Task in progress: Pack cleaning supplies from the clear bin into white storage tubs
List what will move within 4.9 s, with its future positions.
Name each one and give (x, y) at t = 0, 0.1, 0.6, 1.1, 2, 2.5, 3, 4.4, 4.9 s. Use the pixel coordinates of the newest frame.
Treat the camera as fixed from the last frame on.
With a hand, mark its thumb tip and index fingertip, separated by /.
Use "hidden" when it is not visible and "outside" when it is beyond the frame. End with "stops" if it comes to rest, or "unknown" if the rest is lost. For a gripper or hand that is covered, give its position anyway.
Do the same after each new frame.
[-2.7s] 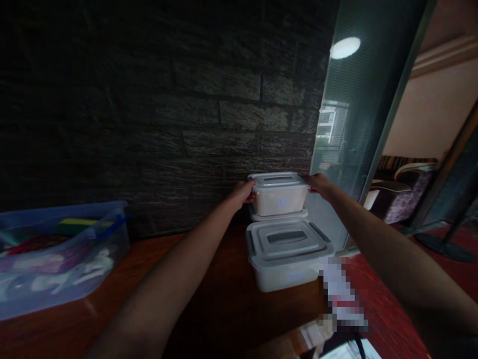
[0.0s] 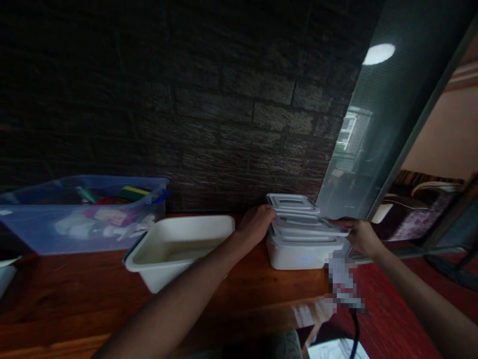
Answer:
white storage tub: (183, 251) (183, 251) (183, 251) (183, 251) (201, 240) (205, 234) (206, 232) (208, 235) (209, 237)
grey tub lid: (306, 225) (303, 227) (284, 227) stops
left hand: (271, 218)/(274, 225) (264, 220)/(272, 225) (199, 244)/(198, 239) (180, 262)/(188, 253) (162, 262)/(186, 220) (179, 233)/(185, 210) (181, 225)/(185, 208) (179, 231)/(182, 210) (177, 248)/(181, 211)
right hand: (343, 231)/(329, 224) (342, 231)/(329, 227) (224, 231)/(225, 232) (207, 261)/(209, 253) (243, 261)/(231, 218) (237, 233)/(228, 226) (236, 226)/(232, 224) (237, 233)/(230, 224) (236, 245)/(229, 225)

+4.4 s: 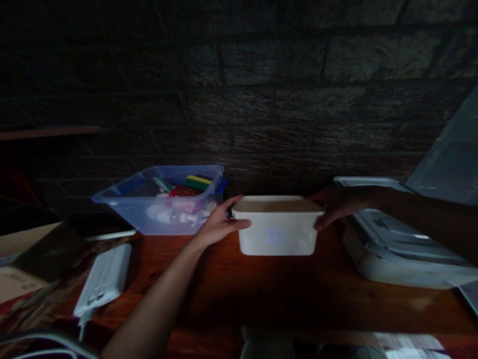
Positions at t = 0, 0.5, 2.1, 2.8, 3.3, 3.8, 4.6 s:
white storage tub: (277, 225) (278, 228) (268, 244) stops
green cleaning cloth: (163, 184) (163, 184) (163, 184) (163, 176) (164, 170) (218, 145) (286, 206)
left hand: (250, 222)/(245, 197) (251, 240)/(246, 199) (209, 157)/(216, 155) (170, 182)/(168, 182) (143, 133)/(149, 135) (175, 103)/(187, 114) (266, 141)/(271, 139)
right hand: (320, 229)/(301, 214) (322, 245)/(300, 215) (257, 194)/(256, 186) unknown

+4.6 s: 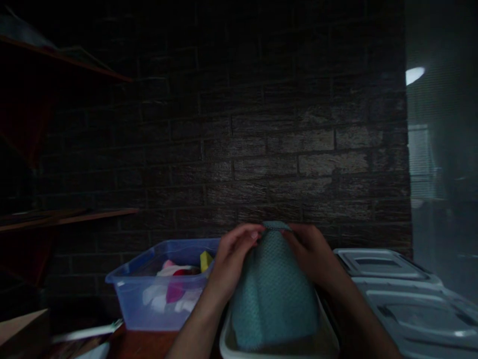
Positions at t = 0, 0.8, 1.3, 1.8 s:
green cleaning cloth: (273, 287) (275, 280) (285, 284) (277, 283)
left hand: (258, 232)/(262, 227) (239, 224)/(242, 231) (258, 237)/(259, 235) (249, 234)/(253, 235)
right hand: (280, 231)/(278, 247) (283, 242)/(291, 258) (288, 230)/(291, 246) (274, 258)/(272, 241)

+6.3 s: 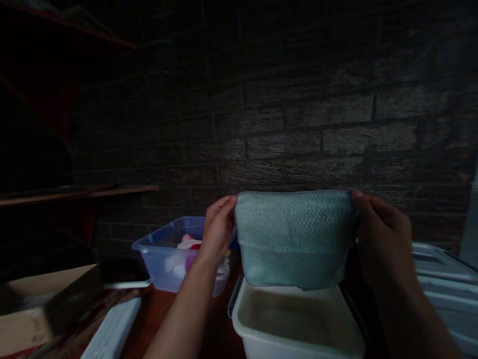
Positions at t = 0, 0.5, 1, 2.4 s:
green cleaning cloth: (294, 239) (287, 236) (293, 241) (287, 277)
left hand: (237, 199)/(238, 203) (232, 197)/(236, 204) (233, 196)/(240, 206) (278, 227)/(281, 238)

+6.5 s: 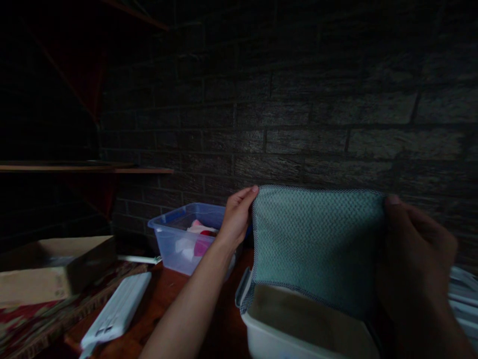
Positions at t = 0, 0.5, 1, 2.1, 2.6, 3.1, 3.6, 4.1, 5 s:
green cleaning cloth: (315, 249) (315, 249) (306, 242) (311, 240) (310, 250) (302, 254) (304, 258) (299, 228) (302, 235)
left hand: (258, 189)/(262, 194) (257, 187)/(261, 193) (255, 187)/(258, 195) (264, 190)/(266, 203) (274, 208)/(278, 209) (265, 196)/(269, 200) (261, 199)/(260, 189) (267, 201)/(263, 187) (258, 194)/(259, 192)

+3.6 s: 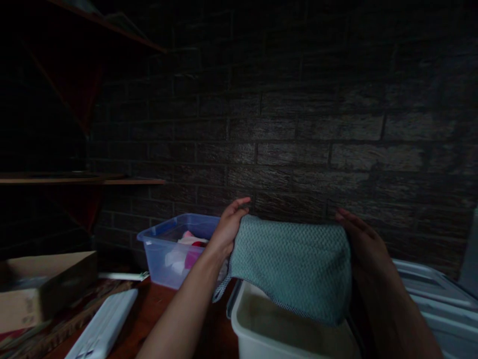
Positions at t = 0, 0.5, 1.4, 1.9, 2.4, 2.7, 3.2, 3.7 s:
green cleaning cloth: (293, 264) (287, 236) (290, 242) (295, 233) (295, 236) (305, 279) (278, 249) (284, 254)
left hand: (252, 209)/(252, 199) (257, 211)/(254, 198) (249, 205)/(250, 202) (251, 207)/(248, 200) (252, 210)/(252, 211) (296, 253)/(301, 231) (272, 215)/(271, 220) (275, 216)/(278, 202)
right hand: (335, 216)/(339, 210) (330, 217)/(340, 203) (341, 220)/(337, 216) (341, 221)/(342, 213) (337, 221)/(340, 221) (302, 239)/(296, 236) (296, 241)/(300, 233) (303, 231)/(302, 232)

